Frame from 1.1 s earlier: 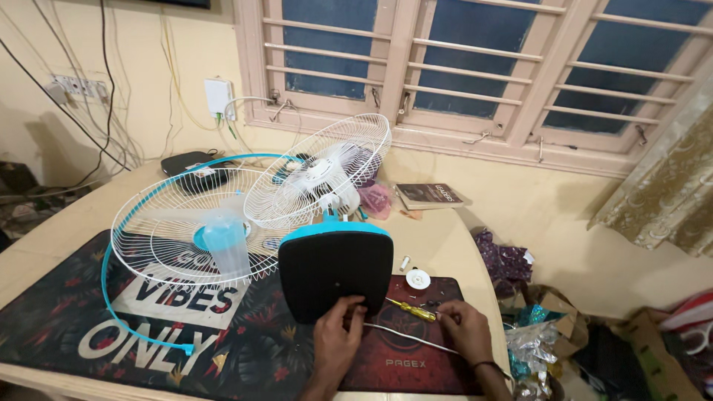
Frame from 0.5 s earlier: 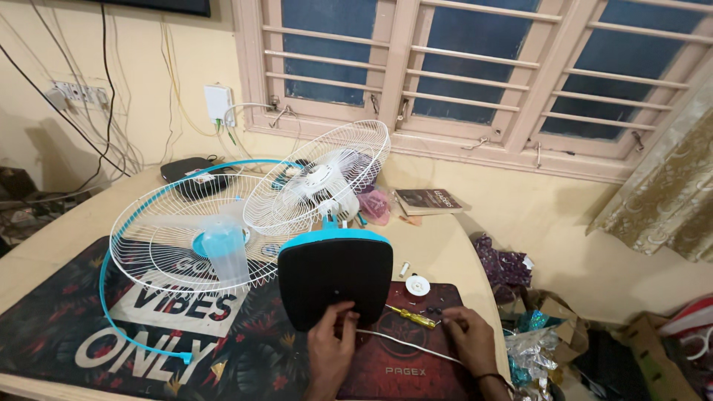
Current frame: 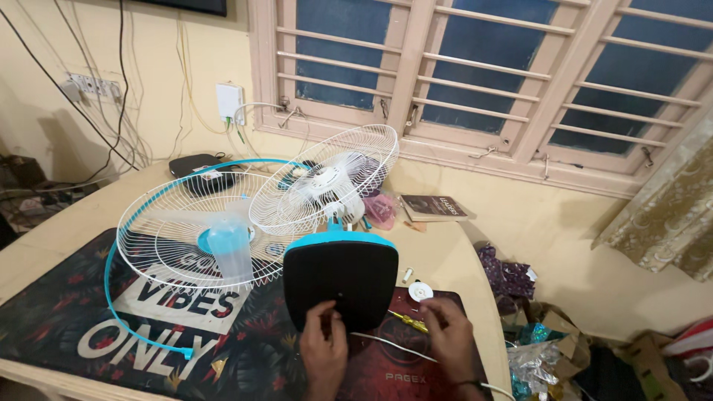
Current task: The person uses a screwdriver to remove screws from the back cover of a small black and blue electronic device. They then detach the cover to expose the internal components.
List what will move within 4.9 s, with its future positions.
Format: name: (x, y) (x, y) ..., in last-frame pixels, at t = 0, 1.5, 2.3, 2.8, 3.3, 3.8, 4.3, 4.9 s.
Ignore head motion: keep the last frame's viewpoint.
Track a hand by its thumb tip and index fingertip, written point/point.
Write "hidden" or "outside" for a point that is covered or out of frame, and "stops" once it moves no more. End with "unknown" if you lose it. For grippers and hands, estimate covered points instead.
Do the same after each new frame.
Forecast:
black plastic fan base cover: (340, 285) (346, 288) (345, 291) (347, 292) (346, 293) (354, 300) (365, 309) (402, 305)
left hand: (336, 317)/(331, 304) (310, 293)/(286, 297) (321, 295)/(285, 303) (321, 297)/(284, 299) (319, 299)/(286, 299) (296, 302)/(288, 297) (295, 306)/(302, 303) (331, 309)/(348, 330)
right hand: (425, 310)/(424, 304) (380, 302)/(395, 299) (379, 302)/(395, 304) (378, 304)/(396, 300) (376, 306)/(397, 301) (384, 319)/(399, 311) (405, 321)/(410, 312) (454, 310)/(456, 295)

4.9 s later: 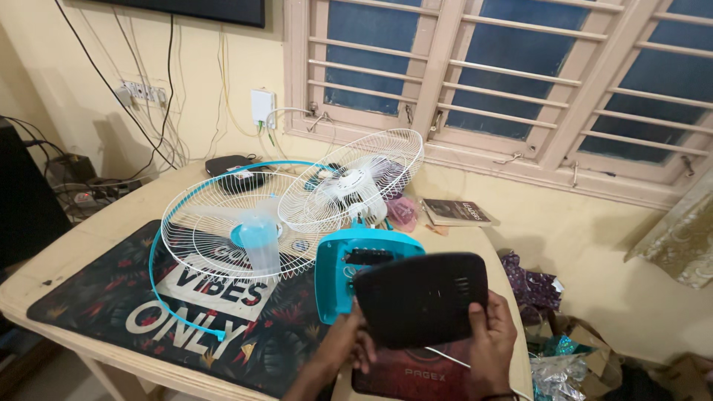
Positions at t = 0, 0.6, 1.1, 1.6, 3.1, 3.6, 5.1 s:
black plastic fan base cover: (421, 300) (454, 336) (455, 330) (480, 345) (493, 291) (471, 270) (464, 257)
left hand: (352, 299)/(368, 321) (397, 339)/(402, 331) (415, 328)/(418, 316) (434, 341)/(414, 314) (393, 303)/(396, 295) (381, 306)/(380, 297) (376, 306)/(373, 296)
right hand: (472, 305)/(475, 292) (484, 319)/(486, 307) (505, 316)/(502, 306) (510, 341)/(491, 322) (513, 321)/(511, 313) (482, 287)/(488, 279) (475, 281)/(482, 278)

